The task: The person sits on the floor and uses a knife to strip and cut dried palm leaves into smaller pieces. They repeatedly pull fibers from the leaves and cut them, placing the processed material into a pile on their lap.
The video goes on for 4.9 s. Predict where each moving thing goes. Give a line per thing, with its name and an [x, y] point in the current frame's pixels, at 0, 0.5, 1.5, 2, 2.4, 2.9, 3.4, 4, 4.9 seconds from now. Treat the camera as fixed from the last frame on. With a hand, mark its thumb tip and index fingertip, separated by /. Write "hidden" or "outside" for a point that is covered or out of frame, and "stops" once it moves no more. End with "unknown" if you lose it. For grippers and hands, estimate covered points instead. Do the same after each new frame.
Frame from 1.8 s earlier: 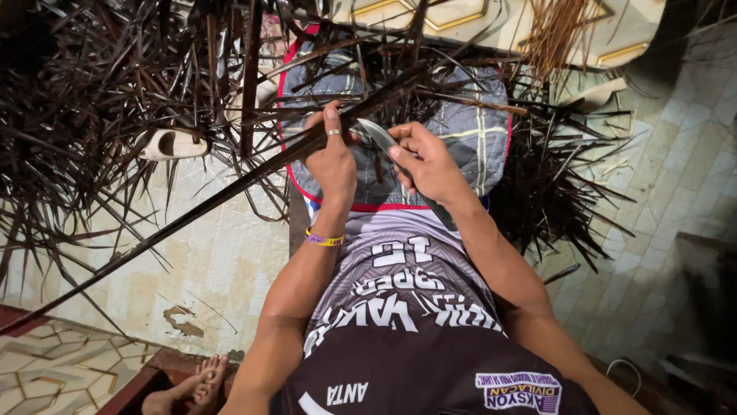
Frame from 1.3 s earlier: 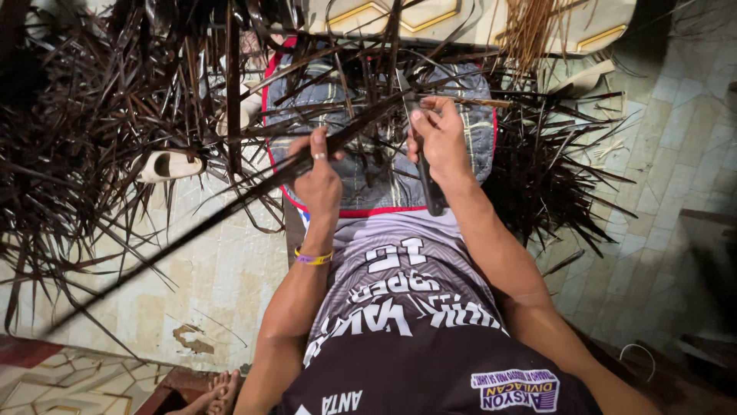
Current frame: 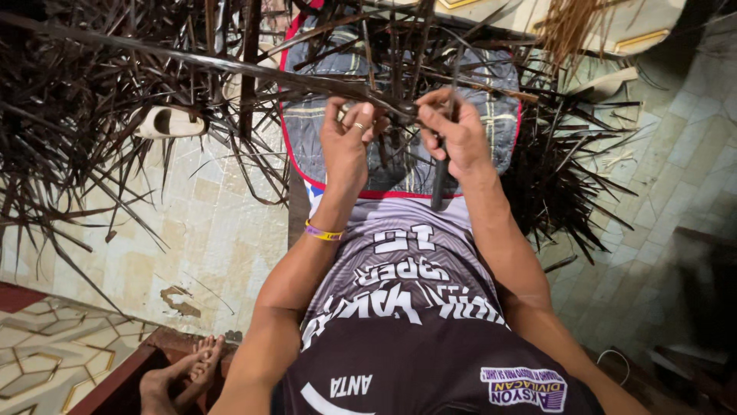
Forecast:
black-handled knife: [447, 133] [429, 138] [417, 143] [419, 143] [418, 142] [424, 135] [428, 132] [421, 134] [490, 117]
long dried palm leaf: [282, 77] [238, 68] [402, 42] [461, 56] [453, 68] [439, 86] [430, 92] [409, 102] [384, 104]
left hand: [367, 106]/[351, 99] [325, 100]/[308, 98] [369, 106]/[373, 102] [384, 135]/[389, 133] [392, 133]/[386, 104] [372, 149]/[357, 109] [375, 143]/[372, 112] [399, 120]/[401, 92] [326, 125]/[338, 113]
right hand: [423, 107]/[421, 102] [418, 107]/[414, 99] [411, 139]/[402, 130] [415, 123]/[414, 108] [414, 119]/[420, 102] [427, 111]/[429, 99] [432, 108]/[436, 95] [423, 111]/[429, 95] [505, 89]/[506, 80]

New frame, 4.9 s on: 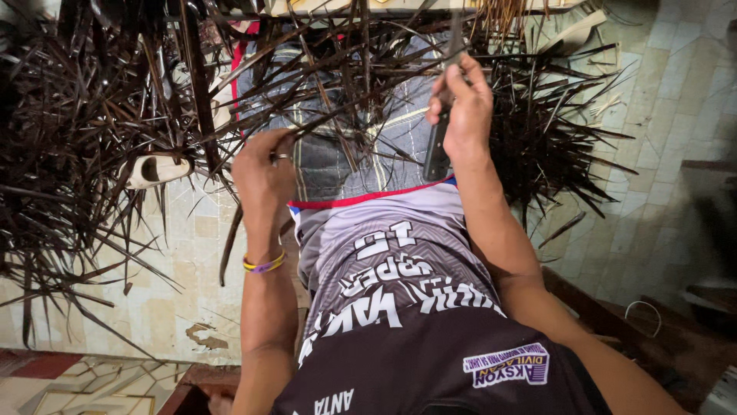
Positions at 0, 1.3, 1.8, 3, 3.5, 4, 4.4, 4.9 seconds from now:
black-handled knife: [443, 101] [414, 114] [412, 120] [390, 143] [415, 120] [385, 164] [391, 170] [390, 162]
long dried palm leaf: [334, 113] [339, 111] [318, 79] [310, 113] [314, 118] [309, 126] stops
left hand: [284, 146]/[293, 132] [309, 95]/[312, 88] [280, 58]/[282, 46] [288, 95]/[287, 86] [304, 124]/[298, 121] [324, 126]/[325, 124] [325, 124]/[325, 125] [307, 126]/[306, 126]
right hand: [450, 71]/[449, 61] [387, 97]/[381, 92] [372, 112]/[397, 74] [355, 161]/[365, 142] [385, 111]/[405, 123] [360, 137]/[368, 158] [367, 145]/[366, 153] [373, 135]/[369, 136]

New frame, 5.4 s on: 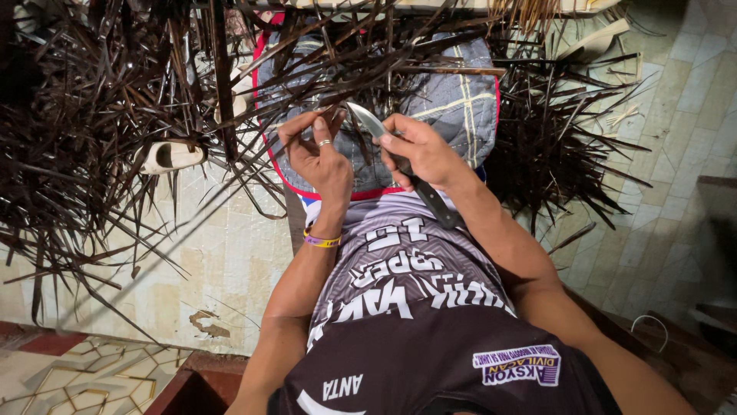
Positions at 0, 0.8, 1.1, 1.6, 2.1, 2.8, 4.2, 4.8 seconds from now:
black-handled knife: [402, 164] [405, 152] [409, 145] [398, 161] [414, 145] [412, 142] [400, 145] [404, 142]
long dried palm leaf: [322, 119] [324, 118] [320, 118] [318, 119] [323, 120] [324, 121] [330, 123] [366, 117]
left hand: [314, 121]/[311, 119] [327, 120]/[325, 119] [306, 125]/[305, 124] [307, 122]/[303, 121] [305, 124]/[302, 123] [307, 121]/[305, 121] [328, 126]/[328, 121] [357, 119]/[366, 115]
right hand: [384, 138]/[381, 138] [390, 122]/[387, 124] [404, 116]/[402, 111] [379, 136]/[375, 137] [403, 116]/[399, 116] [401, 113]/[396, 113] [387, 120]/[378, 89] [395, 122]/[378, 89]

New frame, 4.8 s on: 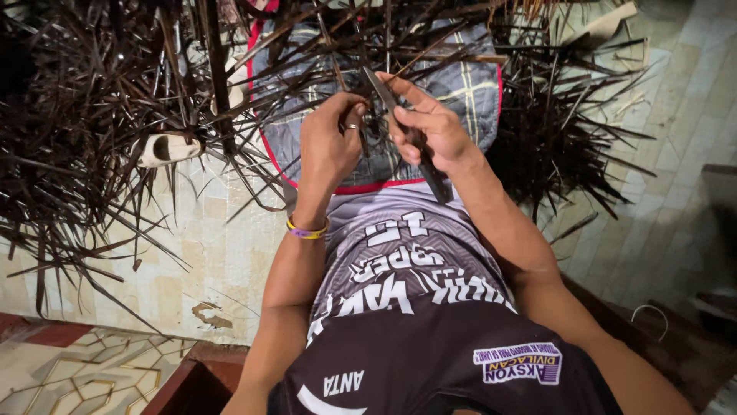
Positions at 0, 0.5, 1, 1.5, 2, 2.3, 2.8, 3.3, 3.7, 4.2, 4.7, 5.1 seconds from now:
black-handled knife: [405, 134] [395, 147] [411, 130] [417, 115] [403, 140] [387, 148] [414, 135] [439, 104] [412, 154] [451, 108] [422, 128] [427, 131]
long dried palm leaf: [366, 108] [363, 111] [363, 123] [347, 124] [328, 108] [352, 121] [355, 129] [328, 132] [356, 125] [321, 141] [350, 126] [330, 121]
left hand: [358, 110]/[366, 106] [356, 114]/[368, 121] [353, 131]/[364, 134] [323, 144]/[333, 150] [312, 129]/[326, 132] [345, 122]/[354, 136] [350, 138]/[359, 136] [300, 153]/[312, 156] [345, 134]/[353, 148] [299, 152]/[308, 163] [337, 142]/[347, 150] [309, 143]/[316, 140]
right hand: [397, 113]/[379, 78] [380, 131]/[361, 97] [398, 111]/[379, 86] [409, 90]/[391, 67] [385, 116]/[376, 86] [374, 136]/[352, 105] [400, 109]/[380, 88] [433, 72]/[415, 51] [388, 123]/[360, 105] [443, 66]/[424, 46] [411, 98]/[385, 81] [405, 97]/[380, 87]

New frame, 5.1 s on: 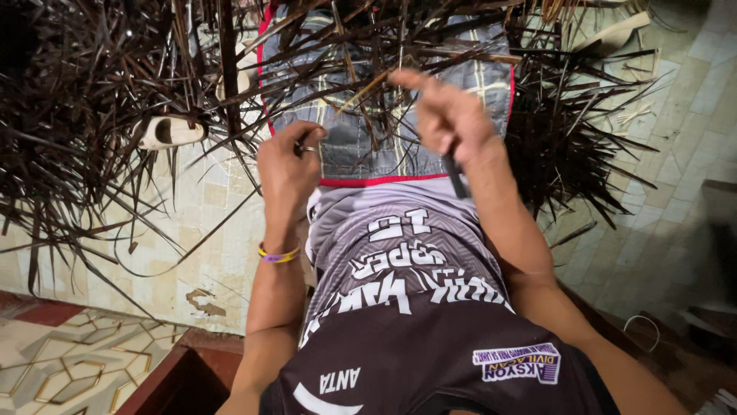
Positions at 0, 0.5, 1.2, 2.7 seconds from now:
black-handled knife: [439, 127] [464, 91] [438, 111] [396, 148]
long dried palm leaf: [340, 112] [344, 117] [385, 76] [355, 127]
left hand: [317, 133]/[325, 131] [322, 134]/[330, 129] [382, 106]/[380, 89] [349, 128]/[355, 140]
right hand: [418, 91]/[394, 80] [465, 53]/[447, 34] [426, 71]/[418, 80] [382, 133]/[368, 114]

